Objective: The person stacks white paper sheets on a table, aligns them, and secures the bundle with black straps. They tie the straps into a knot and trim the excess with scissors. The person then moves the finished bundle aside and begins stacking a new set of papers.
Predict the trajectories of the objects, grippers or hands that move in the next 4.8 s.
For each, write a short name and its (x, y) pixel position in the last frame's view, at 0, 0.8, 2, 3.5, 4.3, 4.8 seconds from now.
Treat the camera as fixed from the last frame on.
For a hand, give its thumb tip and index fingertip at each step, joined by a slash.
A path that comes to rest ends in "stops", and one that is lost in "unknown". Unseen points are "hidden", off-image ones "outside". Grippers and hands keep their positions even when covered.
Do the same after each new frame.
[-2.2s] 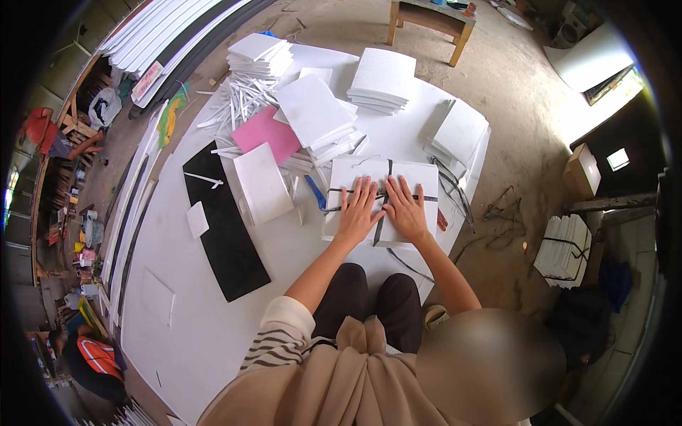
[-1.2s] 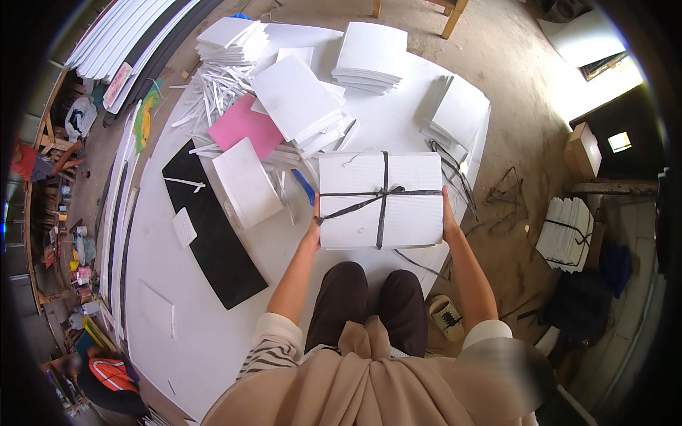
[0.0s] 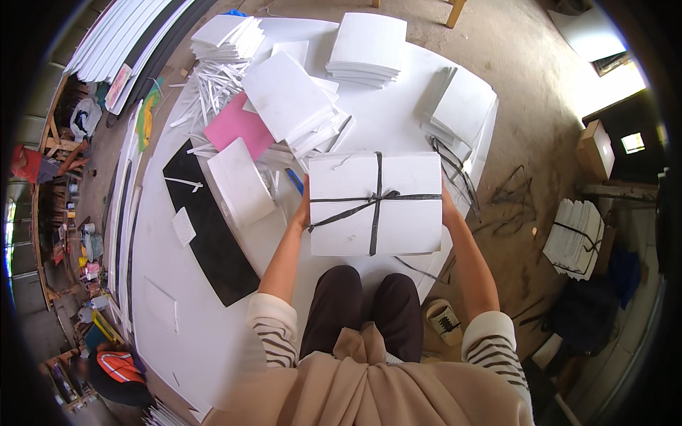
white sheet bundle tied with black straps: (375, 203) (385, 200) (383, 226) (553, 309) (546, 288) (546, 288)
left hand: (307, 177)/(317, 171) (276, 224)/(253, 185) (306, 215)/(331, 216) (560, 301)/(553, 287) (570, 320)/(583, 291) outside
right hand: (443, 174)/(427, 172) (465, 209)/(476, 191) (452, 231)/(451, 213) (574, 328)/(573, 321) (559, 354)/(561, 349) (548, 390)/(547, 391)

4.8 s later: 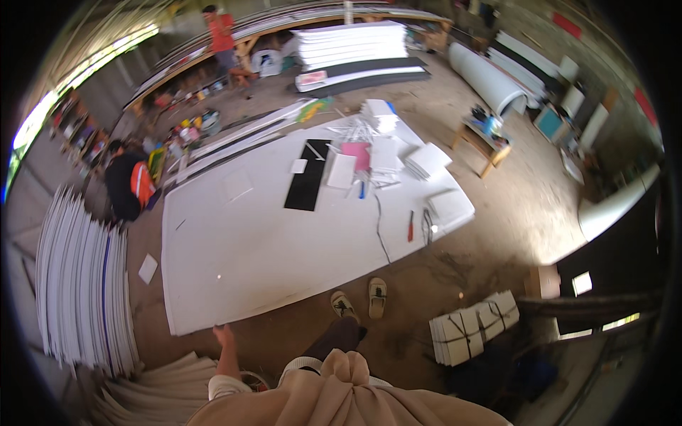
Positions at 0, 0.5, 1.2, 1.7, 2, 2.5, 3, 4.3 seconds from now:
white rectangular sheet: (342, 170) (342, 170) (342, 170) (342, 170) (342, 170) (339, 172) (376, 149) (379, 151)
left hand: (234, 324)/(221, 323) (248, 374)/(245, 375) (256, 194)/(257, 193) (283, 219)/(283, 221) (316, 187)/(314, 186) (330, 180)/(326, 183) (369, 159)/(365, 159) (374, 148)/(368, 148)
right hand: (423, 388)/(422, 392) (414, 273)/(417, 272) (410, 278)/(411, 281) (393, 202)/(394, 206) (355, 182)/(356, 183) (347, 179)/(352, 176) (385, 154)/(391, 152) (385, 150)/(395, 153)

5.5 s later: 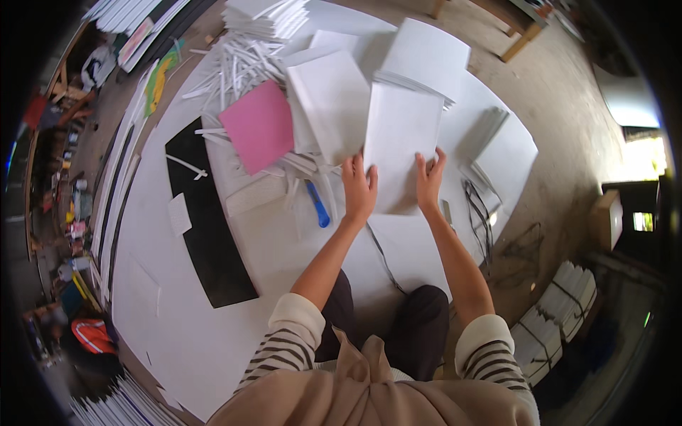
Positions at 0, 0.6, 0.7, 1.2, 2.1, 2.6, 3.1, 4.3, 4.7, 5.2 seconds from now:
white rectangular sheet: (401, 149) (418, 201) (417, 198) (444, 193) (405, 235) (384, 224) (380, 220) (380, 226) (381, 223) (375, 227)
white rectangular sheet: (331, 104) (331, 104) (331, 104) (331, 104) (331, 104) (331, 104) (331, 104) (331, 104) (331, 104) (348, 108)
long black strap: (382, 256) (382, 256) (382, 256) (378, 231) (361, 221) (287, 209) (296, 209) stops
left hand: (375, 168)/(362, 152) (383, 212)/(381, 191) (377, 218)/(374, 202) (369, 221)/(363, 214) (274, 171)/(281, 174) (198, 193)/(206, 196) (288, 217)/(281, 200) (309, 221)/(306, 207) (353, 249)/(352, 224) (337, 150)/(320, 132)
right hand: (418, 156)/(431, 150) (421, 211)/(440, 201) (416, 214)/(439, 205) (454, 209)/(465, 206) (416, 244)/(422, 240) (400, 238)/(412, 232) (399, 238)/(417, 227) (389, 240)/(413, 237) (386, 255)/(403, 240) (402, 144)/(414, 139)

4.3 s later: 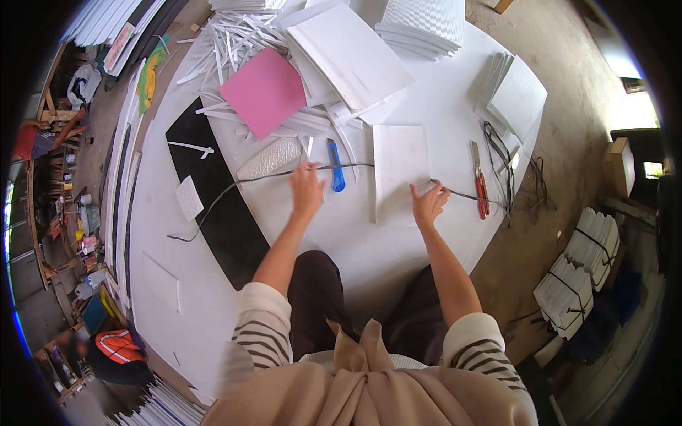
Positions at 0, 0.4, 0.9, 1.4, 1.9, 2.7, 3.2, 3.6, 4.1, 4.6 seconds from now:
white rectangular sheet: (350, 55) (350, 55) (350, 54) (423, 144) (402, 172) (399, 200) hidden hidden hidden hidden
white rectangular sheet: hidden hidden hidden (343, 60) (343, 60) (391, 108) (402, 172) (402, 172) (402, 172) hidden
white rectangular sheet: hidden hidden hidden hidden hidden (326, 44) (326, 44) (326, 46) (346, 73) (412, 175)
left hand: (326, 180)/(320, 165) (376, 203)/(371, 176) (346, 97)/(325, 83) (375, 188)/(374, 161) (372, 206)/(368, 185) (377, 168)/(362, 141) (363, 190)/(354, 170) (330, 96)/(321, 79) (352, 107)/(336, 91) (379, 200)/(368, 175)
right hand: (412, 189)/(435, 183) (411, 206)/(426, 188) (411, 86)/(421, 81) (431, 185)/(449, 171) (420, 194)/(436, 182) (428, 150)/(437, 135) (424, 185)/(440, 176) (380, 73)/(392, 74) (374, 152)/(376, 130) (422, 198)/(447, 179)

